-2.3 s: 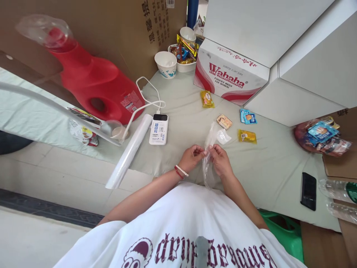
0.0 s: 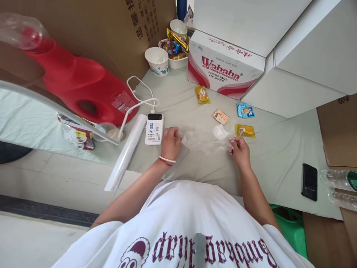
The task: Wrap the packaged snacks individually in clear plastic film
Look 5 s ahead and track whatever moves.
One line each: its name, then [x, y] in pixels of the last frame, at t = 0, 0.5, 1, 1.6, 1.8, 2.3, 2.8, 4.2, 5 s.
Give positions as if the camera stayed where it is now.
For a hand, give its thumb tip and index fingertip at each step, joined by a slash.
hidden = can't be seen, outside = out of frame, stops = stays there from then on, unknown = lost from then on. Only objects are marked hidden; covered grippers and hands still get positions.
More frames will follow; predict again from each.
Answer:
clear plastic film sheet: [205, 144] [207, 145] [209, 147] [209, 151] [212, 152] [205, 151] [207, 150] [211, 157] [213, 157]
small orange snack packet: [221, 117] [221, 117] [223, 111] [241, 141] [251, 157] [212, 155] stops
left hand: [184, 136]/[183, 134] [189, 168]/[183, 169] [193, 156]/[197, 151] [186, 161]/[194, 141] [183, 154]/[197, 140] [193, 184]/[201, 170] [182, 151]/[183, 153] [194, 154]/[191, 157] [209, 154]/[203, 147]
right hand: [230, 140]/[231, 141] [234, 144]/[234, 143] [221, 114]/[226, 110] unknown

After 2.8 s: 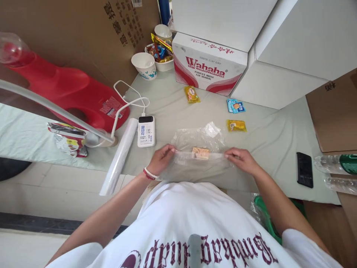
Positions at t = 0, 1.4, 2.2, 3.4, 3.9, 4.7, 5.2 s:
clear plastic film sheet: [199, 147] [204, 154] [207, 154] hidden hidden [263, 151] [263, 151]
small orange snack packet: [200, 153] [201, 153] [204, 153] hidden hidden [263, 150] [263, 151]
white square bowl: [162, 61] [162, 61] [162, 61] [162, 57] [162, 60] [199, 101] [209, 79]
bunch of yellow, red and blue snack packets: [161, 49] [161, 49] [161, 49] [161, 40] [161, 49] [193, 83] [203, 93]
left hand: [175, 150]/[177, 152] [187, 153]/[184, 155] [203, 152]/[196, 145] [167, 72]/[168, 62] [167, 72]/[168, 71] [190, 106]/[193, 107] [196, 89]/[191, 94]
right hand: [225, 156]/[222, 157] [208, 163]/[199, 157] [222, 153]/[222, 152] unknown

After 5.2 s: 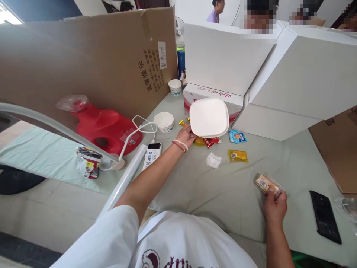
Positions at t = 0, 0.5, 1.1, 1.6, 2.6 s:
clear plastic film sheet: [269, 186] [234, 186] [220, 190] [276, 159] [263, 148]
small orange snack packet: [268, 185] [233, 187] [219, 190] [276, 159] [263, 148]
white square bowl: [209, 118] [220, 188] [221, 189] [276, 156] [263, 147]
white paper cup with blue pattern: [164, 122] [164, 122] [163, 122] [185, 154] [205, 176]
crumpled plastic film wad: hidden hidden hidden [187, 153] [226, 163]
left hand: [199, 124]/[194, 128] [202, 199]/[209, 200] [174, 131]/[169, 123] [182, 164]/[188, 162] [192, 185]/[200, 186]
right hand: [270, 188]/[273, 188] [240, 184]/[239, 174] [217, 214]/[212, 208] [267, 171]/[265, 171] [218, 164]/[221, 155]

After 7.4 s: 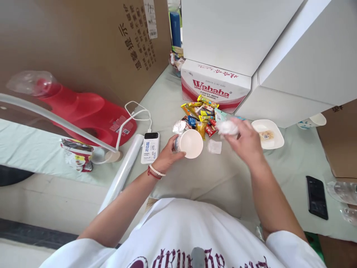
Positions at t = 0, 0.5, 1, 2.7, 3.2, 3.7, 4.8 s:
white paper cup with blue pattern: [190, 144] [180, 175] [199, 161] hidden hidden hidden [319, 117]
clear round plastic container: [177, 65] [177, 65] [177, 65] [176, 65] [177, 65] [165, 84] [251, 161]
crumpled plastic film wad: [227, 127] [241, 119] stops
small crumpled plastic film wad: [179, 127] [183, 127] [229, 116] stops
bunch of light blue and brown snack packets: [177, 58] [177, 58] [177, 58] [177, 61] [178, 61] [164, 82] [202, 121]
green-edged snack packets: hidden hidden hidden hidden hidden [158, 75] [156, 111]
left hand: [186, 154]/[179, 136] [174, 185]/[169, 160] [193, 167]/[190, 155] [176, 73]/[178, 71] [177, 69]/[177, 69] [171, 98]/[177, 97] [230, 148]/[225, 152]
right hand: [222, 136]/[226, 121] [179, 136]/[173, 134] [221, 150]/[218, 135] unknown

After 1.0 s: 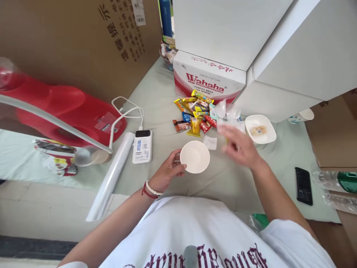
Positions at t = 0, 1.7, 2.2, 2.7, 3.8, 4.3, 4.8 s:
white paper cup with blue pattern: [195, 157] hidden hidden hidden [308, 111] stops
clear round plastic container: [168, 57] [167, 55] [168, 55] [155, 76] [248, 156] [299, 150] [297, 134]
bunch of light blue and brown snack packets: [168, 51] [168, 50] [168, 51] [154, 74] [196, 116] stops
green-edged snack packets: hidden hidden hidden [147, 65] [146, 105] [155, 114] [165, 117]
left hand: [188, 164]/[186, 151] [167, 64]/[169, 62] [168, 59]/[168, 59] [163, 92]/[169, 91] [226, 143]/[220, 147] [146, 89]/[138, 85] unknown

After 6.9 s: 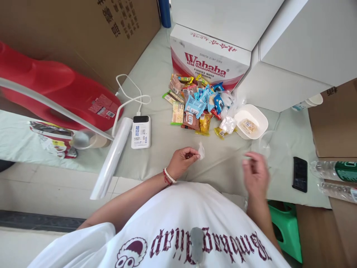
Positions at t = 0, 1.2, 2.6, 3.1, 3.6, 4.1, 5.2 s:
clear plastic film sheet: [201, 151] [190, 150] [210, 155] [198, 164] [200, 162] [192, 155] [203, 150]
left hand: [202, 156]/[199, 157] [184, 153]/[182, 149] [205, 149]/[203, 149] [196, 153]/[190, 156] [194, 152]/[196, 161] [183, 145]/[189, 149] [187, 152]/[188, 157]
right hand: [242, 161]/[244, 154] [198, 150]/[197, 150] [223, 171]/[221, 171] [209, 154]/[211, 153] [212, 154]/[215, 148] [209, 154]/[211, 150] [189, 161]/[188, 162]

